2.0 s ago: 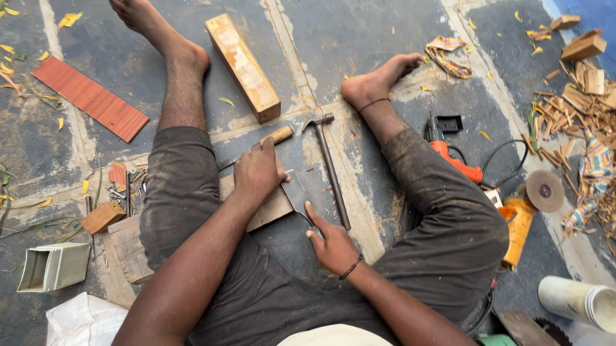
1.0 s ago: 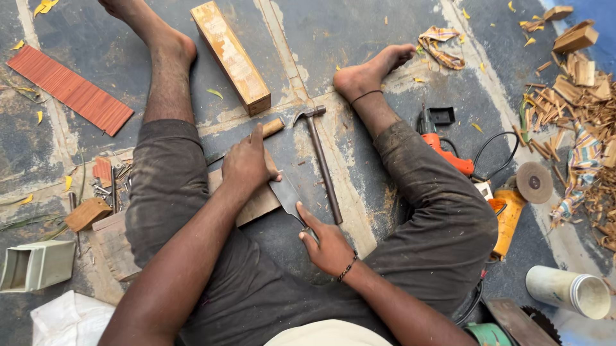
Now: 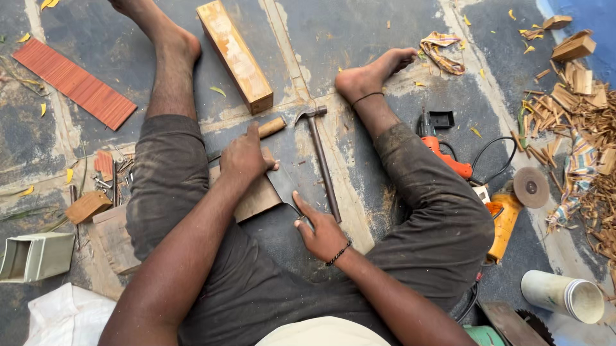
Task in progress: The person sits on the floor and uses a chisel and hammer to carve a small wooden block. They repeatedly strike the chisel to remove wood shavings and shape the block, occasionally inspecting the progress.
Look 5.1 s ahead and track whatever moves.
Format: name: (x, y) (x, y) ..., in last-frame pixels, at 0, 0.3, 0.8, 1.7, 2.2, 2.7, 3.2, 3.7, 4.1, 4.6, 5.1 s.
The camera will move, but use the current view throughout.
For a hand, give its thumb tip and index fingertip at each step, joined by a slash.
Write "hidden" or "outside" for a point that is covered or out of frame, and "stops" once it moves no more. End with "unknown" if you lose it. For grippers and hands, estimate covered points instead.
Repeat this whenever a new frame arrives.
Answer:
wide steel chisel with grey handle: (297, 210) (296, 205) (296, 205) (295, 189) (340, 180) (330, 213) (316, 238) (316, 236) (311, 229) stops
left hand: (276, 168)/(250, 125) (276, 162)/(249, 126) (274, 166)/(254, 126) (276, 145)/(249, 116) (267, 147)/(258, 135) (270, 145)/(261, 148) (267, 154)/(263, 152) (282, 202)/(259, 137) (285, 200)/(266, 136) (285, 196)/(259, 132) (286, 196)/(257, 133)
right hand: (297, 221)/(295, 188) (294, 217)/(293, 184) (300, 224)/(295, 195) (294, 200)/(292, 172) (333, 184)/(338, 163) (325, 225)/(330, 197) (320, 258)/(316, 223) (319, 259)/(314, 225) (315, 250)/(309, 216) stops

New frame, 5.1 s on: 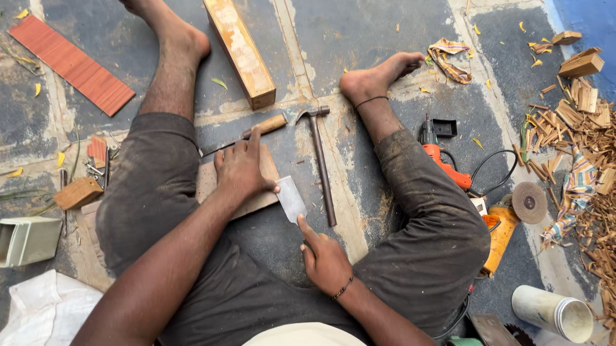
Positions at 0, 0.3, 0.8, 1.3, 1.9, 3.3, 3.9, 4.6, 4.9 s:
wide steel chisel with grey handle: (303, 227) (301, 220) (302, 223) (298, 217) (300, 223) (295, 191) (298, 189) (310, 182) (317, 175)
left hand: (278, 193)/(253, 127) (278, 184)/(249, 120) (278, 185)/(254, 120) (274, 180)/(246, 115) (275, 189)/(248, 126) (269, 152)/(239, 110) (270, 159)/(241, 115) (272, 160)/(263, 141) (266, 148)/(262, 145)
right hand: (305, 248)/(302, 215) (303, 242)/(301, 210) (303, 241)/(300, 210) (301, 240)/(297, 208) (302, 242)/(297, 210) (301, 213)/(295, 184) (303, 208)/(294, 177) (306, 193)/(309, 173) (312, 168)/(312, 162)

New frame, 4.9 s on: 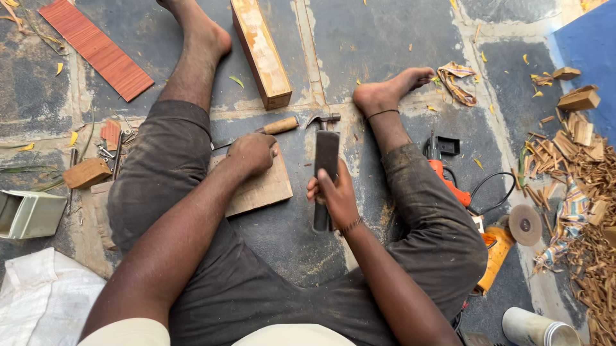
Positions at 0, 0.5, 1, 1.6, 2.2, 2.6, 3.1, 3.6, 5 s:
wide steel chisel with grey handle: (324, 181) (315, 161) (344, 199) (345, 202) (349, 203) (341, 177) (333, 164) (331, 158) (346, 217)
left hand: (276, 152)/(272, 149) (273, 156)/(278, 152) (276, 151)/(280, 146) (275, 153)/(280, 147) (266, 154)/(277, 149) (268, 149)/(275, 148) (268, 151)/(276, 147) (270, 147)/(276, 145) (263, 137)/(267, 129)
right hand: (320, 173)/(320, 168) (308, 159)/(312, 156) (325, 199)/(324, 195) (326, 205)/(320, 198) (326, 206)/(319, 201) (315, 176)/(311, 174) (306, 159)/(304, 159) (309, 155)/(307, 154) (315, 217)/(313, 213)

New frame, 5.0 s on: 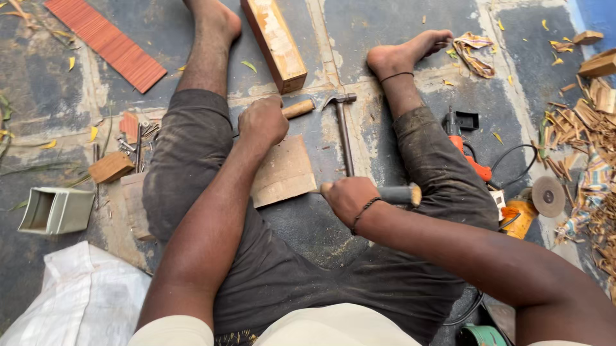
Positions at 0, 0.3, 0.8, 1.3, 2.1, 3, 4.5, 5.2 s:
wide steel chisel with grey handle: (366, 193) (344, 140) (361, 227) (359, 218) (331, 222) (327, 227) (328, 224) (323, 212)
left hand: (275, 117)/(277, 108) (274, 125)/(276, 112) (278, 125)/(281, 117) (291, 168)/(309, 146) (317, 199)/(325, 206) (314, 198)/(320, 205) (316, 193)/(321, 210) (315, 189)/(318, 207)
right hand: (334, 196)/(331, 191) (313, 134)/(314, 136) (346, 224)/(349, 224) (370, 185)/(352, 188) (335, 244)/(332, 206) (332, 248)/(330, 224) (333, 242)/(331, 222) (330, 234)/(332, 215)

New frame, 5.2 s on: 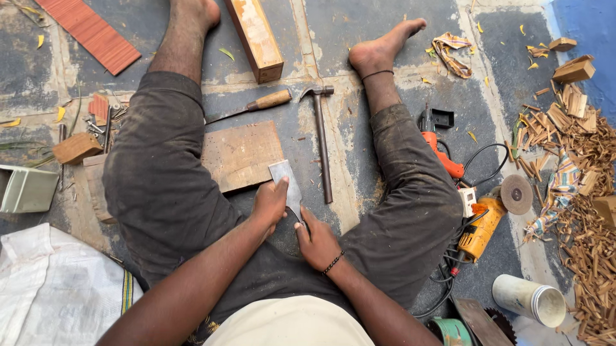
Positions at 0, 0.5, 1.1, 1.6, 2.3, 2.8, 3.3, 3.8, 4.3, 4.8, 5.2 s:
wide steel chisel with grey handle: (294, 207) (297, 221) (296, 216) (295, 214) (295, 214) (291, 202) (293, 192) (301, 209) (304, 205) (304, 195) (308, 191)
left hand: (286, 183)/(290, 202) (289, 190)/(289, 210) (288, 185)/(289, 206) (289, 184)/(290, 204) (287, 186)/(294, 205) (283, 178)/(296, 195) (287, 171)/(296, 189) (293, 220)/(297, 181) (287, 229)/(292, 180) (278, 209)/(286, 168) (276, 204)/(287, 162)
right hand: (298, 229)/(302, 210) (301, 240)/(303, 222) (299, 232)/(300, 215) (299, 229)/(302, 211) (298, 229)/(299, 210) (294, 216)/(293, 204) (297, 206)/(296, 192) (304, 225)/(307, 209) (308, 219)/(310, 203) (308, 205)/(304, 191) (312, 202)/(309, 190)

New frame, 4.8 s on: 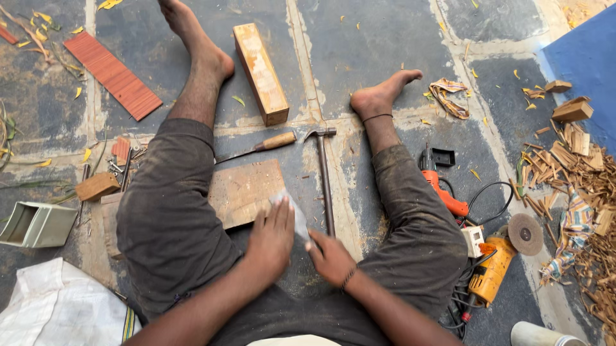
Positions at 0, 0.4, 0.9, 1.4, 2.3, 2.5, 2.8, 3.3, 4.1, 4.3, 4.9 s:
wide steel chisel with grey handle: (305, 234) (309, 230) (311, 229) (301, 210) (328, 208) (326, 206) (331, 207) (319, 190) (339, 228) (326, 192) (335, 202)
left hand: (280, 246)/(288, 206) (278, 242)/(289, 201) (279, 269)/(293, 209) (281, 238)/(283, 190) (281, 186)/(266, 168) (288, 204)/(280, 167) (281, 231)/(285, 230) (259, 154)/(258, 158) (253, 154)/(256, 152) stops
right hand: (309, 243)/(306, 229) (313, 240)/(311, 228) (314, 239)/(311, 224) (311, 229)/(309, 221) (313, 212)/(311, 201) (312, 212)/(310, 198) (323, 207)/(314, 201) (314, 191)/(314, 181) (317, 231)/(306, 226) (310, 185)/(304, 183) (310, 196)/(302, 189)

